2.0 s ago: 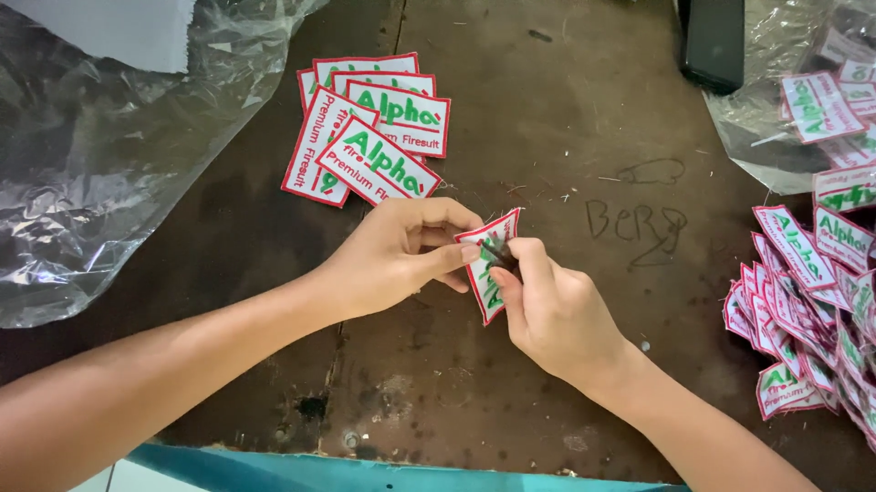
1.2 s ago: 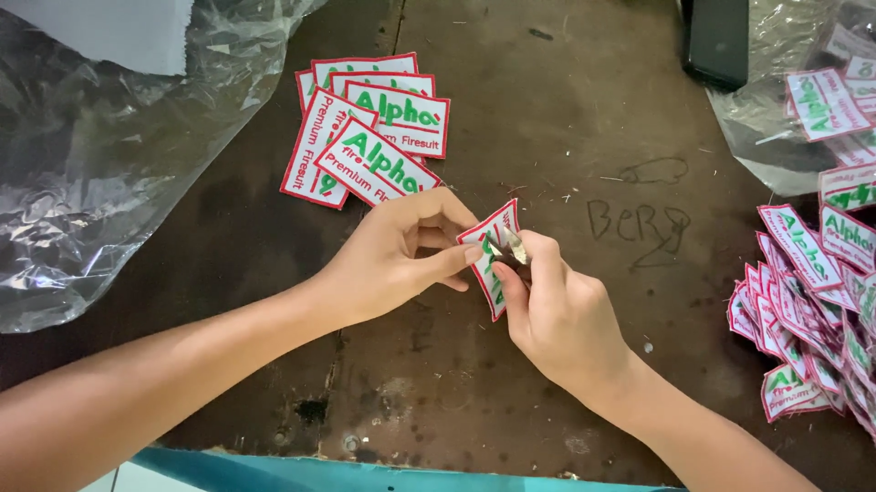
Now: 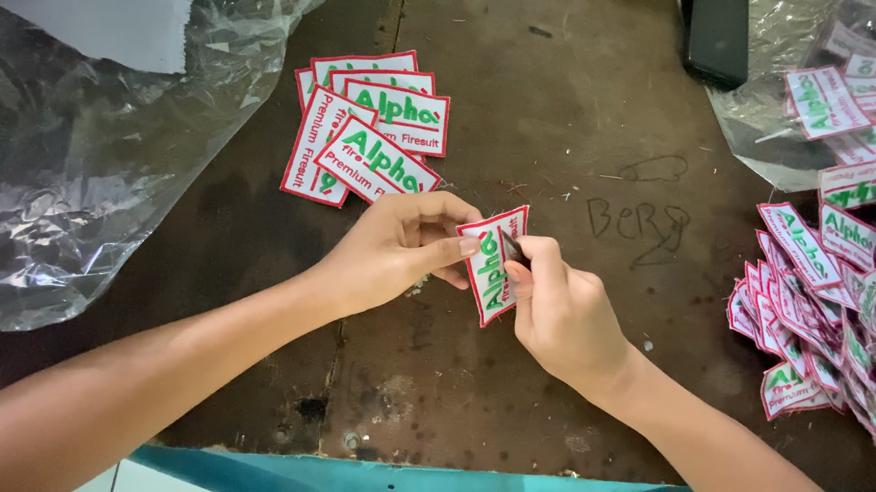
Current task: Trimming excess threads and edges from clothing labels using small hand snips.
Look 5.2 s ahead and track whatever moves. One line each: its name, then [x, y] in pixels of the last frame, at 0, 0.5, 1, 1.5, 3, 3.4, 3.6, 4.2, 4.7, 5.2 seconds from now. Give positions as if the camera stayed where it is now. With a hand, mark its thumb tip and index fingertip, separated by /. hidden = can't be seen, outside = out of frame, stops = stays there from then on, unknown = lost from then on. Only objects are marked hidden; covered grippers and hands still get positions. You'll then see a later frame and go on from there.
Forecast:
small metal thread snips: [513, 249] [512, 247] [512, 252] [502, 257] [583, 256] [653, 237] [610, 267] [614, 262] [653, 255] [659, 247]
red-bordered Alpha label: [493, 262] [492, 265] [488, 260] [493, 251] [503, 274] [505, 215] [514, 238] [499, 253] [534, 226] [546, 220]
left hand: [477, 244]/[491, 233] [479, 250]/[494, 235] [474, 248]/[486, 232] [482, 261]/[487, 256] [495, 293]/[512, 254] [476, 257]/[492, 232] [479, 267]/[496, 220] [452, 220]/[469, 251] [455, 214]/[458, 248] [471, 243]/[483, 239]
right hand: [516, 266]/[516, 257] [515, 267]/[519, 256] [501, 268]/[517, 243] [492, 276]/[514, 253] [533, 236]/[534, 268] [604, 202]/[591, 203] [556, 238]/[574, 190] [544, 236]/[547, 241] [591, 220]/[596, 230] [601, 213]/[607, 220]

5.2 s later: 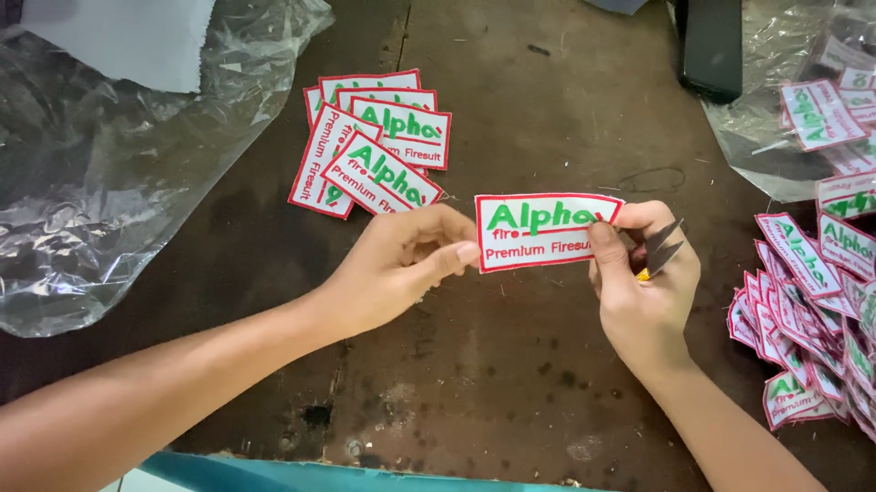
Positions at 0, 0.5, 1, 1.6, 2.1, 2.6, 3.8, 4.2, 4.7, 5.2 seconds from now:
small metal thread snips: [656, 257] [642, 265] [552, 295] [510, 301] [546, 311] [589, 261] [606, 243] [681, 200] [825, 234] [695, 234]
red-bordered Alpha label: [545, 231] [527, 240] [497, 316] [500, 330] [503, 298] [509, 262] [492, 242] [388, 142] [384, 161] [381, 165]
red-bordered Alpha label: [798, 254] [798, 254] [798, 254] [798, 254] [798, 254] [798, 254] [798, 254] [798, 254] [800, 243] [647, 217]
left hand: [471, 253]/[483, 249] [448, 206]/[459, 215] [479, 271]/[493, 276] [475, 278]/[493, 281] [460, 233]/[478, 239] [435, 206]/[452, 255] [463, 241]/[476, 235] [364, 142]/[369, 96] [341, 124]/[327, 125] [497, 305]/[515, 266]
right hand: [598, 224]/[605, 231] [578, 236]/[585, 239] [565, 302]/[519, 300] [503, 310]/[509, 326] [491, 339]/[506, 287] [536, 265]/[535, 272] [547, 244]/[546, 251] [655, 183]/[656, 198] [772, 259]/[833, 272] [628, 262]/[678, 193]

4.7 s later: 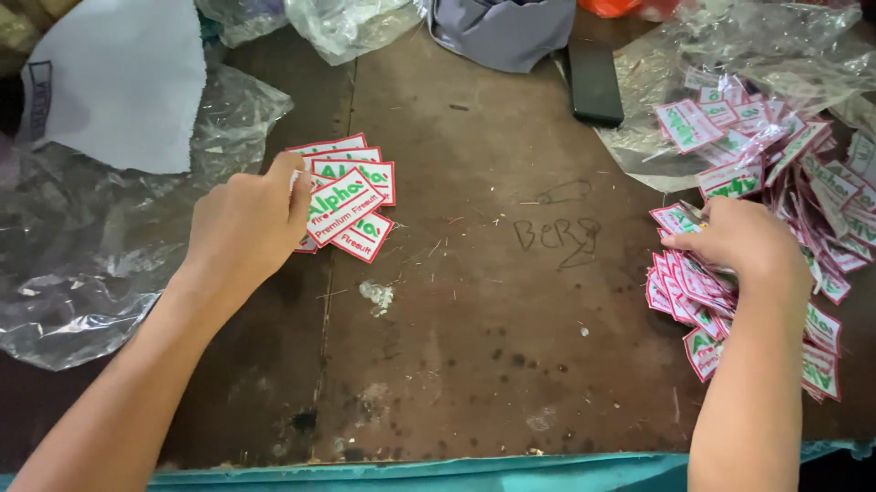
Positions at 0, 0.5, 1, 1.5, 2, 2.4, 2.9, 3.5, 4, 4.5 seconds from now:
small metal thread snips: [698, 213] [575, 221] [512, 275] [523, 238] [486, 284] [514, 272] [507, 280] [450, 283] [440, 291] [443, 289]
red-bordered Alpha label: [679, 223] [533, 213] [449, 262] [439, 271] [438, 277] [457, 277] [456, 282] [439, 254] stops
left hand: [299, 180]/[288, 182] [429, 292]/[436, 260] [427, 283]/[427, 256] [399, 259]/[414, 254] [408, 264]/[423, 270] [392, 253]/[414, 245] [420, 270]/[429, 259] [407, 255]/[410, 267] [406, 264]/[416, 259] [406, 264]/[417, 257]
right hand: [666, 240]/[714, 243] [536, 252]/[555, 193] [458, 278]/[488, 225] [502, 236]/[529, 209] [450, 288]/[475, 236] [482, 254]/[478, 254] [482, 260]/[477, 263] [448, 294]/[460, 282] [437, 301]/[448, 290] [440, 298]/[450, 292]

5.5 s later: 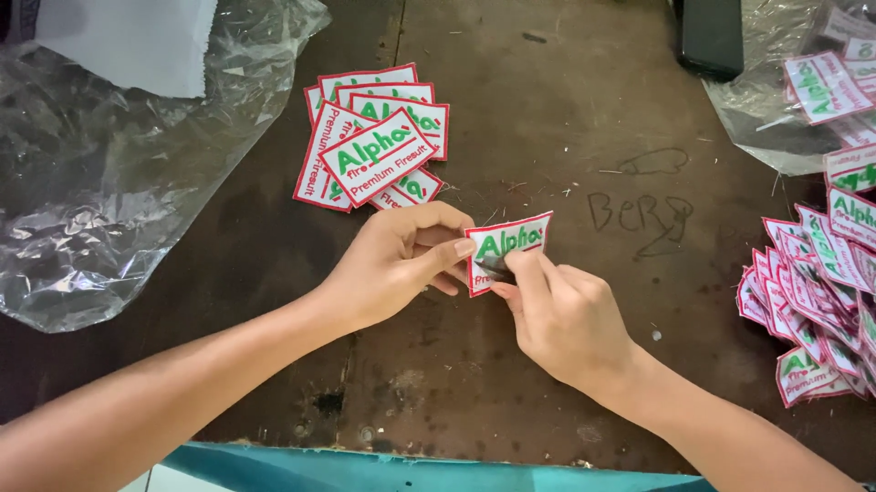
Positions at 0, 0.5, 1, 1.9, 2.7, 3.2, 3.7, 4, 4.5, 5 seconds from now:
small metal thread snips: [498, 269] [493, 277] [509, 272] [641, 225] [513, 265] [497, 270] [503, 282] [506, 290] [601, 243] [611, 235]
red-bordered Alpha label: [506, 250] [503, 252] [512, 246] [545, 230] [514, 231] [518, 226] [504, 217] [506, 220] [498, 229] [515, 214]
left hand: [468, 245]/[482, 240] [467, 240]/[484, 235] [463, 235]/[479, 223] [474, 264]/[483, 228] [473, 260]/[480, 260] [478, 281]/[483, 278] [477, 259]/[475, 206] [445, 220]/[462, 213] [473, 242]/[478, 211] [479, 258]/[483, 246]
right hand: [499, 286]/[511, 266] [496, 291]/[508, 273] [510, 282]/[520, 277] [580, 213]/[628, 220] [505, 279]/[509, 248] [518, 279]/[506, 247] [491, 291]/[492, 243] [492, 295]/[490, 247] [556, 232]/[549, 236] [567, 225]/[614, 193]

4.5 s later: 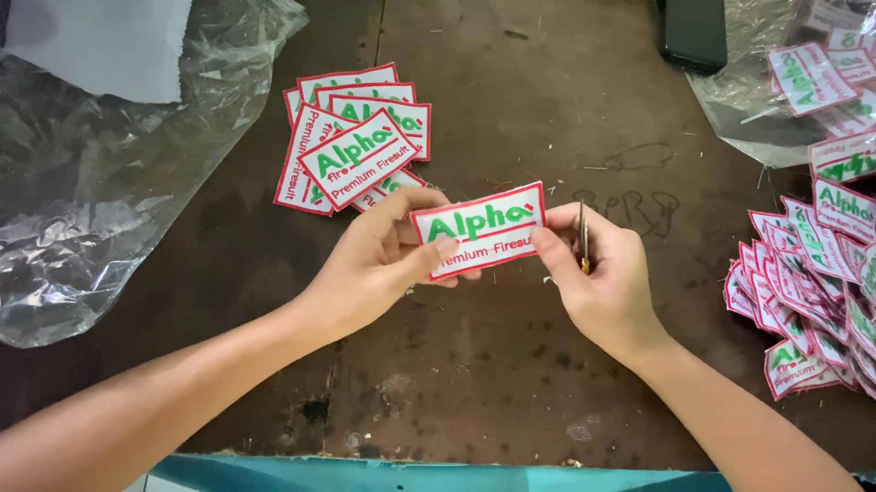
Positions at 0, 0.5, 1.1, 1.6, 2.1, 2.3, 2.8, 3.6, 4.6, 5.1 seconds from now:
small metal thread snips: [583, 242] [592, 234] [497, 258] [498, 254] [484, 265] [483, 265] [492, 261] [495, 260] [488, 269] [507, 241]
red-bordered Alpha label: [479, 231] [495, 216] [465, 181] [453, 198] [456, 192] [460, 190] [462, 195] [488, 201] [499, 210] [460, 208]
left hand: [452, 245]/[458, 213] [459, 260]/[465, 248] [449, 240]/[447, 239] [454, 254]/[458, 235] [452, 253]/[458, 234] [450, 252]/[455, 238] [447, 251]/[450, 241] [452, 253]/[459, 234] [452, 255]/[465, 236] [433, 239]/[448, 227]
right hand: [537, 232]/[531, 236] [548, 225]/[594, 192] [490, 275]/[503, 252] [498, 268]/[509, 257] [485, 282]/[492, 262] [492, 280]/[493, 262] [497, 274]/[508, 251] [496, 285]/[510, 249] [489, 286]/[502, 265] [505, 262]/[515, 237]

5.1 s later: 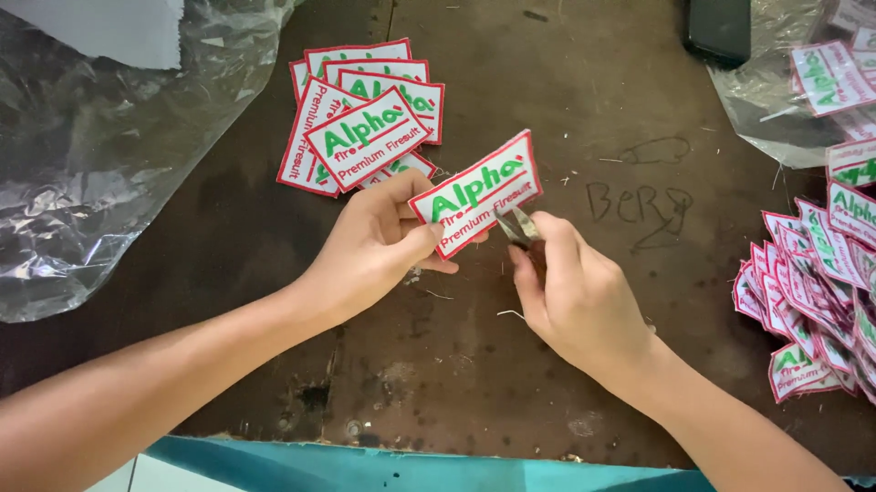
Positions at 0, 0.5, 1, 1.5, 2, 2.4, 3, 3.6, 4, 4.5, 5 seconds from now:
small metal thread snips: [521, 231] [511, 241] [506, 249] [513, 250] [527, 243] [516, 247] [540, 239] [524, 246] [520, 251] [518, 256] [514, 261]
red-bordered Alpha label: [476, 194] [471, 205] [476, 210] [450, 208] [447, 216] [447, 223] [449, 228] [452, 242] [451, 244] [451, 249] [450, 254]
left hand: [447, 225]/[463, 214] [459, 239]/[454, 212] [460, 244]/[455, 209] [435, 234]/[443, 215] [423, 236]/[439, 223] [437, 238]/[447, 232] [435, 244]/[443, 227] [434, 254]/[440, 236] [431, 256]/[437, 239] stops
right hand: [518, 252]/[530, 226] [507, 265]/[520, 237] [505, 269]/[511, 248] [510, 277]/[524, 248] [516, 263]/[540, 235] [521, 266]/[528, 241] [532, 260]/[548, 229] [530, 266]/[536, 239] [526, 271]/[532, 244] [530, 279]/[531, 245] [531, 272]/[529, 258]

